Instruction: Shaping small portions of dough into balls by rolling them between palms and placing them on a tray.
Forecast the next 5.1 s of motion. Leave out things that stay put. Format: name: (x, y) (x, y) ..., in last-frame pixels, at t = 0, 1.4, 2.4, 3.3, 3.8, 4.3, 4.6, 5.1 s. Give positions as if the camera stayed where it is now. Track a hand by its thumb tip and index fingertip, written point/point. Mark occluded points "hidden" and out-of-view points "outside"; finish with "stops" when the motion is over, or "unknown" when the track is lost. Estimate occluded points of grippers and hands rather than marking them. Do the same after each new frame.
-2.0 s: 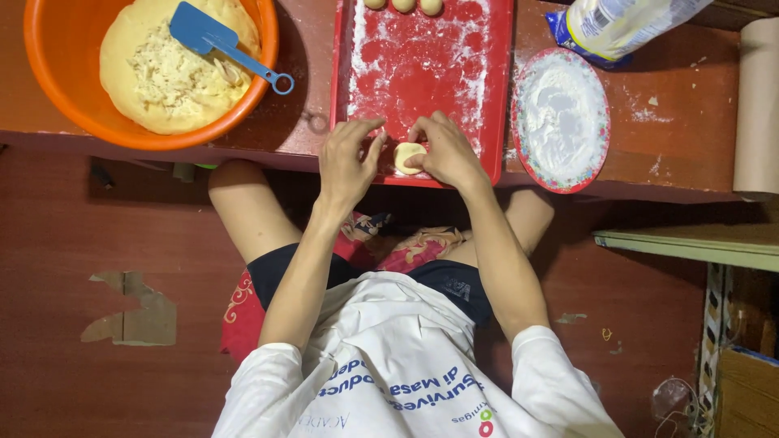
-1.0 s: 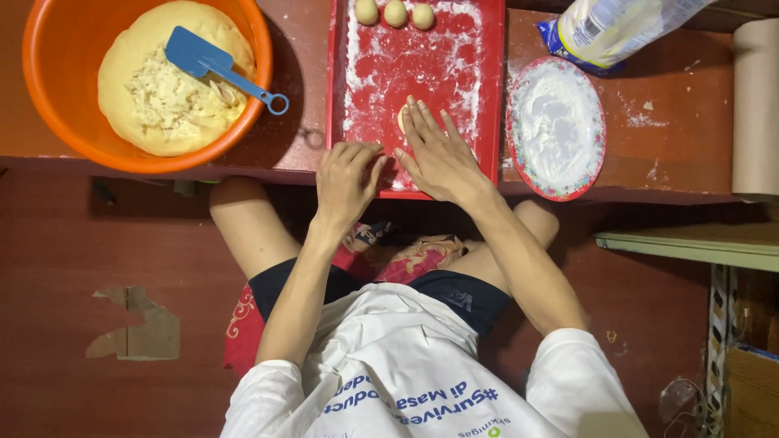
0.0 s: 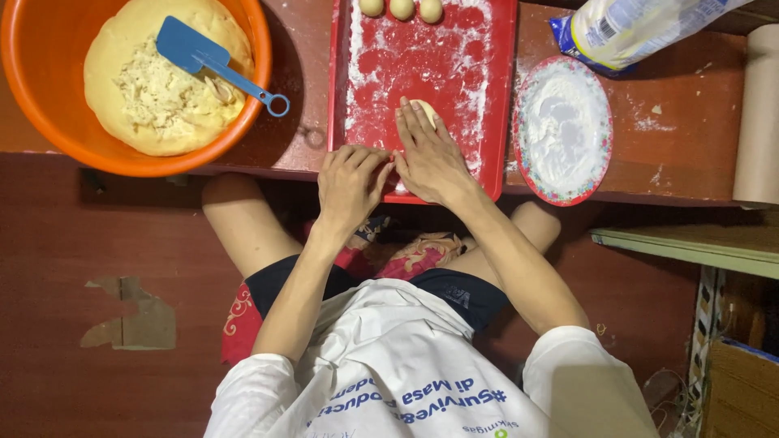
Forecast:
right hand: (395, 157)/(398, 116) (409, 134)/(426, 36) (426, 120)/(464, 26) (413, 113)/(449, 25) (409, 123)/(438, 31) (413, 131)/(442, 44) (413, 137)/(441, 58) (409, 142)/(437, 56)

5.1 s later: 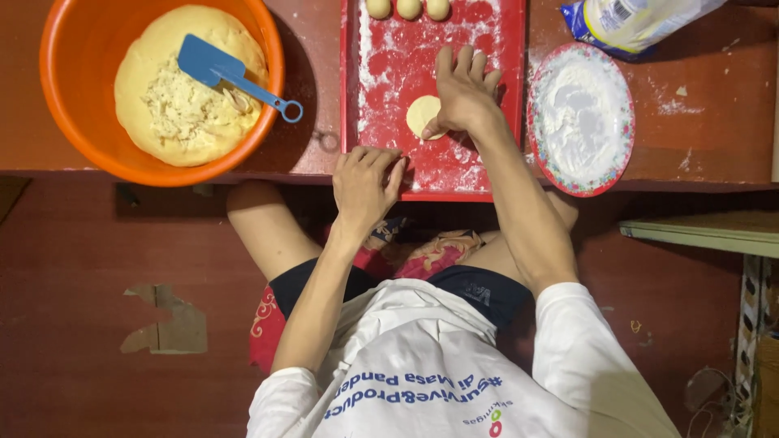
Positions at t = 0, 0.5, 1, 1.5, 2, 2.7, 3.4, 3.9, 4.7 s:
left hand: (402, 160)/(399, 154) (402, 159)/(399, 151) (400, 158)/(396, 153) (400, 160)/(396, 155) (401, 158)/(396, 152) (460, 194)/(444, 119) (463, 188)/(451, 110) (461, 182)/(444, 101) (402, 161)/(388, 110)
right hand: (423, 138)/(447, 50) (409, 124)/(430, 29) (421, 109)/(454, 19) (440, 132)/(455, 48) (426, 135)/(429, 61) (505, 101)/(494, 81) (507, 115)/(482, 68) (508, 114)/(479, 77) (417, 150)/(419, 114)

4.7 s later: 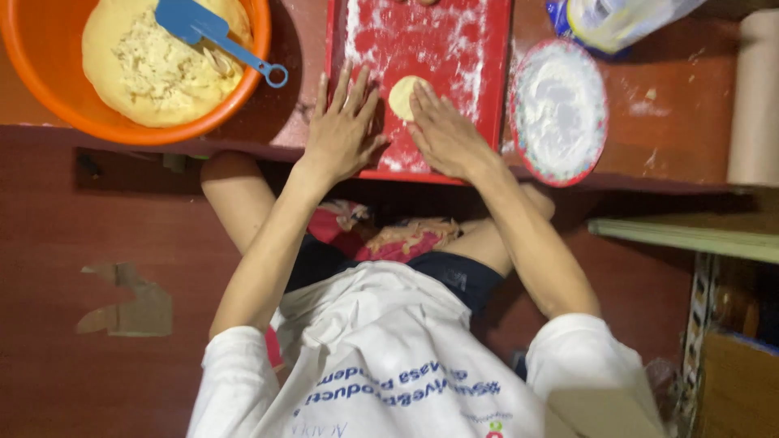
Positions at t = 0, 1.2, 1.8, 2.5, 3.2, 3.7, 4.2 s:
left hand: (389, 136)/(377, 82) (381, 136)/(383, 98) (371, 139)/(379, 93) (381, 133)/(376, 99) (384, 140)/(380, 103) stops
right hand: (405, 124)/(409, 88) (394, 122)/(394, 90) (391, 133)/(394, 100) (409, 144)/(409, 115) (403, 141)/(410, 106) (396, 132)/(402, 96) (378, 131)/(384, 91)

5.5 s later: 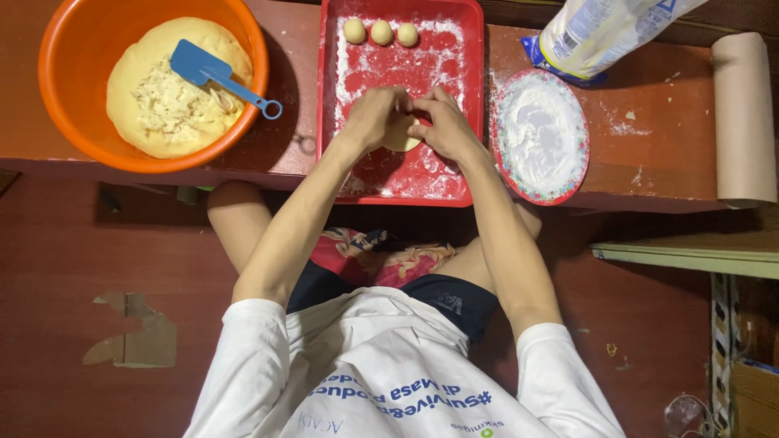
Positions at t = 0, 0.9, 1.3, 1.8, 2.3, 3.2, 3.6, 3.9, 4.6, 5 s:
flattened piece of pale dough: (400, 130) (394, 140) (392, 142) (394, 143) (393, 145) (390, 141) (393, 148) (392, 142) stops
left hand: (391, 125)/(405, 118) (384, 154)/(384, 142) (360, 156)/(356, 141) stops
right hand: (410, 133)/(406, 111) (422, 145)/(412, 138) (405, 162)/(403, 141) (400, 157)/(416, 104) (391, 158)/(397, 80) (365, 141)/(389, 61) (395, 129)/(435, 54) (405, 143)/(438, 70) (383, 137)/(412, 59) (377, 127)/(414, 48)

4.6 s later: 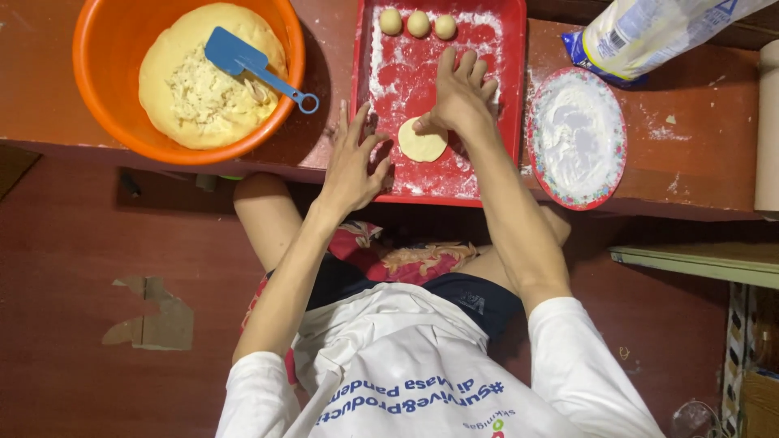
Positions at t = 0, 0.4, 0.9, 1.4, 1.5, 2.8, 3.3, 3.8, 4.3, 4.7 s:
right hand: (414, 132)/(449, 51) (409, 122)/(453, 40) (413, 140)/(442, 53) (418, 147)/(452, 72) (419, 151)/(453, 78) (406, 158)/(425, 83) (402, 134)/(430, 64) (428, 127)/(468, 47) (434, 154)/(465, 85) (426, 161)/(454, 86)

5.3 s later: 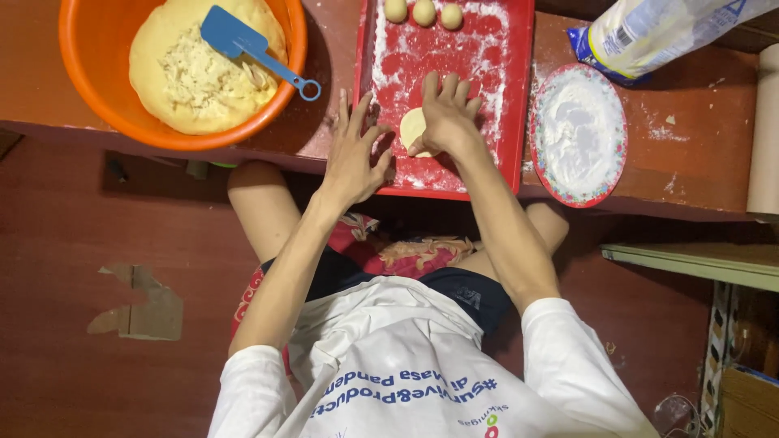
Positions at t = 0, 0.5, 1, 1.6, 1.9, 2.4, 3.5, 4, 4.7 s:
flattened piece of pale dough: (424, 133) (425, 128) (425, 131) (427, 130) (425, 132) (427, 132) (423, 131) (422, 133) (454, 124)
left hand: (391, 148)/(394, 130) (390, 148)/(393, 131) (392, 149)/(394, 133) (392, 151)/(393, 134) (392, 152)/(394, 133) (404, 147)/(396, 110) (421, 104)/(423, 106) (413, 122)/(414, 115) (444, 119)/(445, 115)
right hand: (411, 153)/(433, 78) (401, 135)/(426, 53) (426, 118)/(468, 46) (426, 138)/(464, 60) (415, 130)/(461, 53) (469, 110)/(478, 110) (439, 118)/(437, 97) (429, 121)/(432, 121) (472, 121)/(468, 110)

